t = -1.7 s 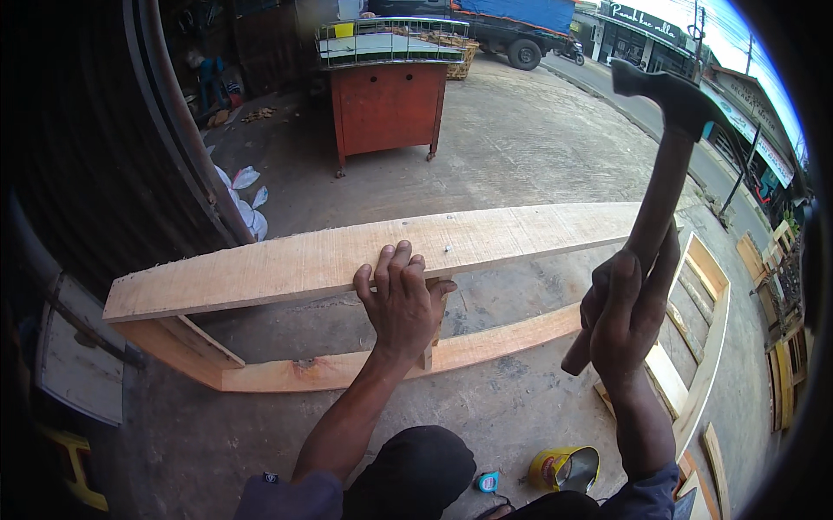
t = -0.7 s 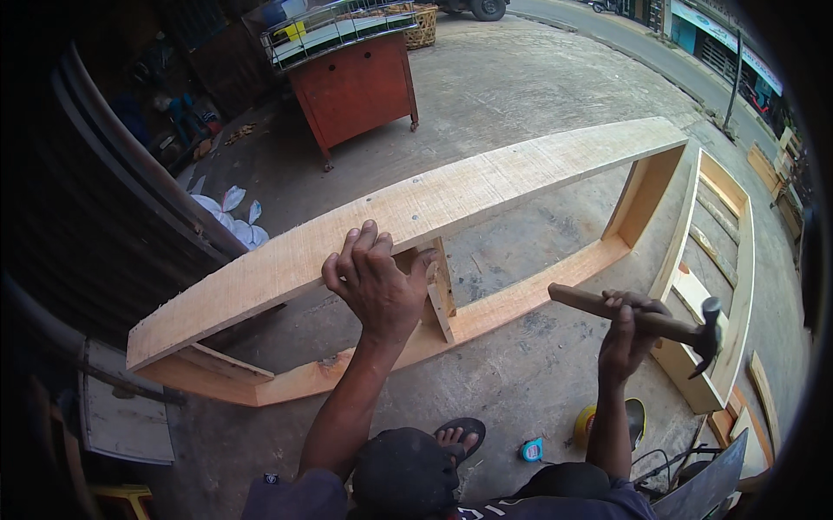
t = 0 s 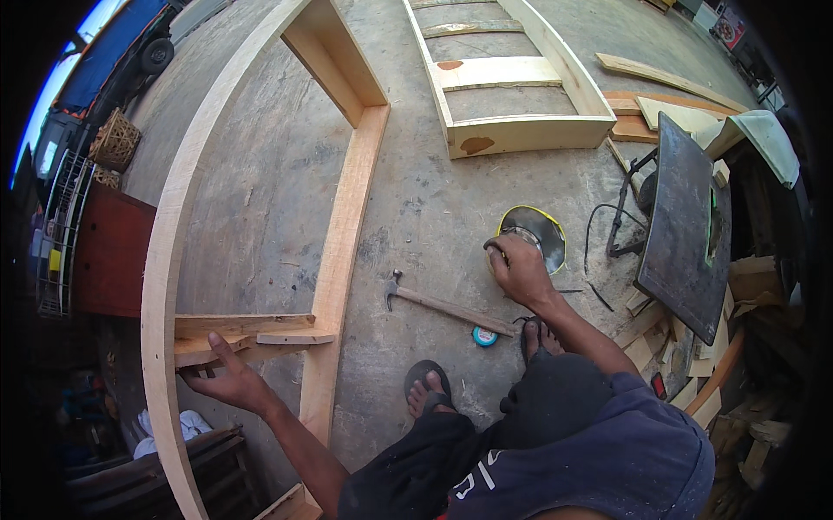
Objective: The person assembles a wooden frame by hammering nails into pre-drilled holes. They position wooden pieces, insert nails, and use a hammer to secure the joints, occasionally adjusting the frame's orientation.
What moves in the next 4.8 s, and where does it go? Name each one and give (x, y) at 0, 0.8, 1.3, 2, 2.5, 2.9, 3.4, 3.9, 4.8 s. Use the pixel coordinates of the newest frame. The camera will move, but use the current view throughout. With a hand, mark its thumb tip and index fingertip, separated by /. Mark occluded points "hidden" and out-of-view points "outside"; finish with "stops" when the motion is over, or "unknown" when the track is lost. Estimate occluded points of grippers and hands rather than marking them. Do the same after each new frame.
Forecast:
claw hammer with wooden handle: (442, 305) (442, 305) (442, 305) (389, 260) (95, 299) (94, 297) hidden (166, 281) (77, 238)
wooden frame with one central crosspiece: (247, 335) (245, 346) (245, 346) (245, 346) (245, 346) (245, 346) (249, 347) (249, 349) (247, 355)
steel nail: hidden (350, 346) (327, 332) (151, 328) (151, 325) (151, 325) (159, 324) stops
left hand: (211, 337)/(183, 358) (355, 356)/(340, 337) (336, 349)/(308, 315) (146, 322)/(142, 325) (149, 321)/(145, 321) (151, 329)/(144, 323) (146, 367)/(121, 361) (142, 372)/(117, 365) (140, 360)/(115, 370)
right hand: (493, 256)/(493, 248) (530, 225)/(532, 225) (411, 310)/(402, 280) (431, 293)/(425, 274) (148, 306)/(107, 279) (123, 295)/(100, 264) unknown

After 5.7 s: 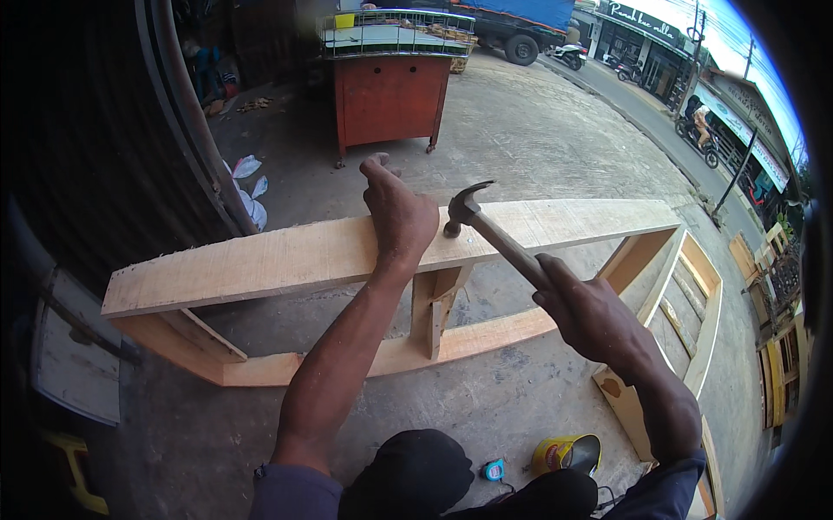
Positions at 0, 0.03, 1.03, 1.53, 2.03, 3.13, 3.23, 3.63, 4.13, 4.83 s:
claw hammer with wooden handle: (510, 250) (514, 234) (519, 237) (608, 271) (569, 355) (523, 430) stops
wooden frame with one central crosspiece: (436, 305) (436, 305) (439, 300) (444, 312) (446, 320) (428, 326) stops
left hand: (408, 197)/(384, 157) (409, 198)/(384, 158) (409, 189)/(383, 157) (375, 209)/(330, 235) (422, 399)/(381, 401) (445, 351)/(444, 352) (446, 350)/(443, 351) (446, 351)/(439, 351) (441, 354)/(437, 352) (442, 359)/(441, 357)
right hand: (540, 291)/(539, 262) (555, 274)/(558, 244) (543, 277)/(548, 267) (600, 263)/(586, 265) (560, 362)/(557, 356) unknown

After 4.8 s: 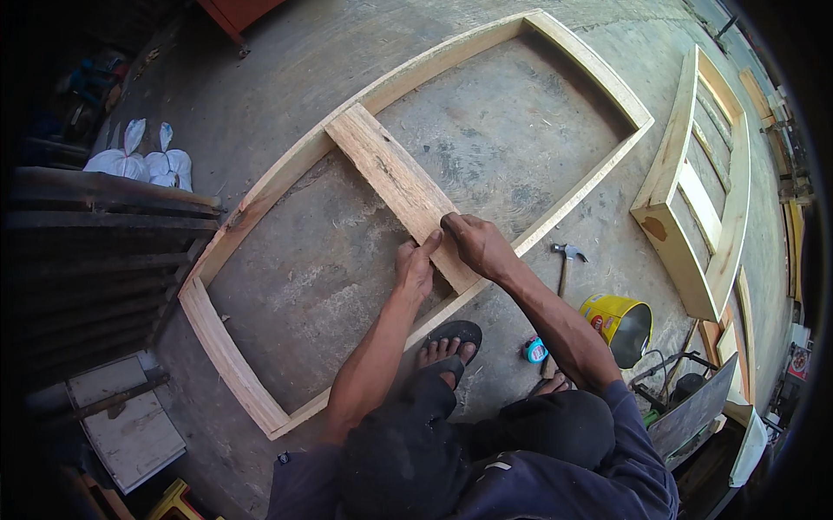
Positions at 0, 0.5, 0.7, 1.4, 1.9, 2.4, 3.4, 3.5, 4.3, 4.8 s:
claw hammer with wooden handle: (561, 289) (561, 289) (561, 289) (539, 271) (488, 257) (502, 234) (572, 283) (531, 272) (488, 250) (487, 242)
left hand: (438, 231)/(438, 226) (445, 238)/(430, 229) (447, 227)/(437, 229) (449, 229)/(438, 232) (454, 230)/(444, 234) (415, 209)/(408, 214) (415, 207)/(422, 207) stops
right hand: (455, 237)/(450, 225) (448, 241)/(435, 221) (494, 239)/(495, 214) (532, 298)/(548, 259) (505, 287)/(501, 244) (515, 280)/(519, 235) (519, 283)/(528, 248) (517, 285)/(525, 249) (501, 279)/(508, 247) (498, 281)/(503, 253)

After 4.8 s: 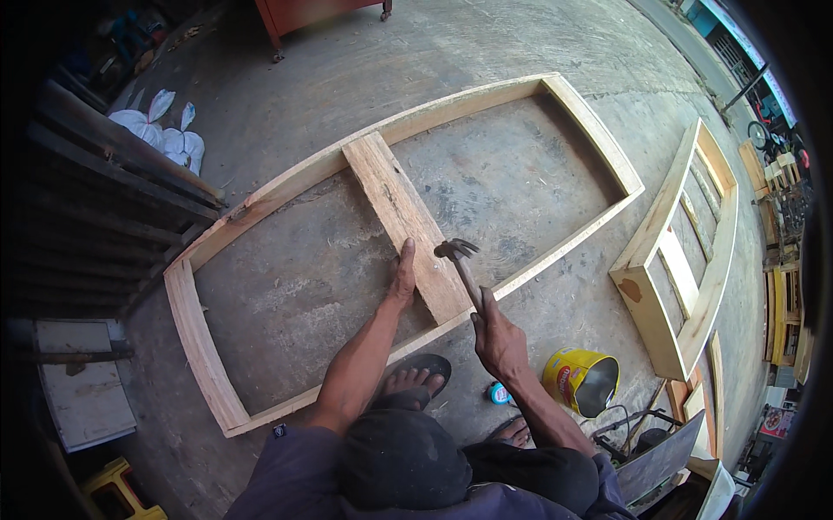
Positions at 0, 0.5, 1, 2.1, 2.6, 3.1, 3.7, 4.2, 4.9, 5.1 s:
claw hammer with wooden handle: (470, 283) (534, 350) (517, 346) (517, 346) (517, 346) (517, 346) (529, 355) (494, 338) (526, 355) (497, 318)
left hand: (407, 239)/(413, 240) (428, 256)/(421, 252) (438, 275)/(430, 272) (421, 282)/(404, 273) (423, 292)/(419, 285) (506, 385)/(521, 368) (451, 284)/(442, 281) (449, 292)/(446, 286) (426, 275)/(405, 263) (422, 262)/(439, 271)
right hand: (475, 321)/(483, 295) (527, 350)/(534, 346) (567, 382)/(569, 381) (582, 388)/(586, 387) (572, 368)/(574, 364) (520, 384)/(532, 364) (526, 348)/(535, 349) (495, 365)/(507, 338) stops

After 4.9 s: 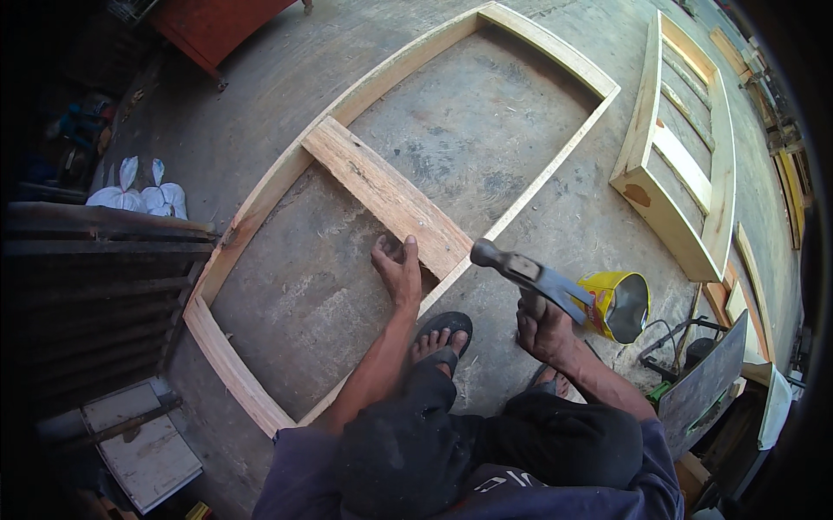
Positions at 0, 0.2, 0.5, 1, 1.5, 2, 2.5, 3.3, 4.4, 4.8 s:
claw hammer with wooden handle: (534, 289) (494, 258) (500, 253) (492, 262) (489, 282) (540, 292) (522, 283) (559, 303) (563, 318) (563, 318)
wooden frame with one central crosspiece: (387, 195) (386, 195) (388, 193) (387, 194) (390, 190) (392, 190) (392, 190) (393, 190) (353, 169) (341, 153)
left hand: (418, 235)/(396, 230) (410, 224)/(434, 228) (411, 230)/(436, 228) (406, 228)/(437, 225) (407, 227)/(436, 224) (408, 224)/(438, 226) (409, 224)/(438, 225) (348, 152)/(364, 152) (349, 194)/(312, 142) (301, 147)/(326, 126)
right hand: (510, 306)/(515, 271) (509, 303)/(513, 276) (516, 299)/(520, 277) (509, 302)/(512, 280) (507, 301)/(511, 279) (509, 291)/(517, 276) (508, 293)/(519, 277) (555, 307)/(562, 306) (620, 286)/(619, 287) (592, 292)/(598, 289)

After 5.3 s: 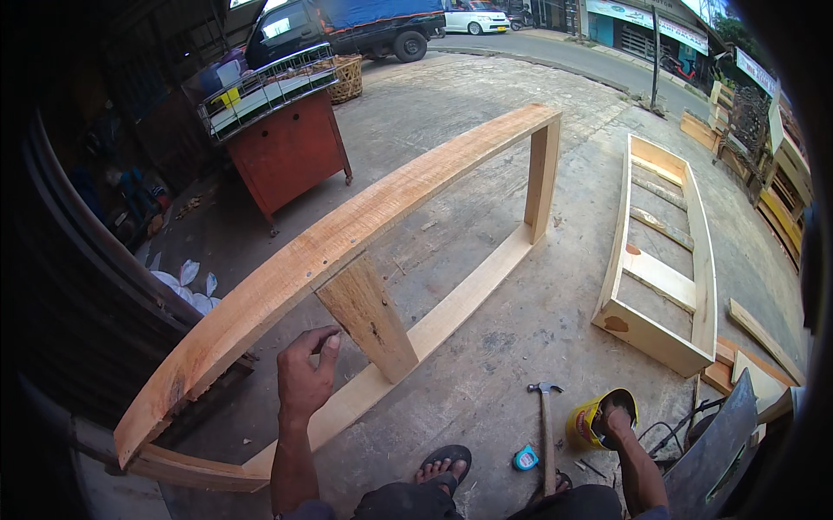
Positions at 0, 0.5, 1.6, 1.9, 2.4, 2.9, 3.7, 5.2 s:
wooden frame with one central crosspiece: (368, 316) (372, 316) (434, 376) (443, 398) (446, 403) (430, 378) (430, 383) (423, 373)
left hand: (327, 333)/(326, 327) (290, 243)/(283, 258) (418, 427)/(379, 416) (479, 474)/(436, 445) (438, 434)/(423, 418) (458, 469)/(423, 454) (452, 415)/(469, 389) (435, 403)/(461, 373)
right hand: (600, 419)/(603, 407) (593, 422)/(594, 417) (590, 324)/(580, 318) (608, 343)/(597, 340) (605, 349)/(601, 345) (584, 329)/(579, 330) (587, 333)/(590, 327) (493, 409)/(487, 393)

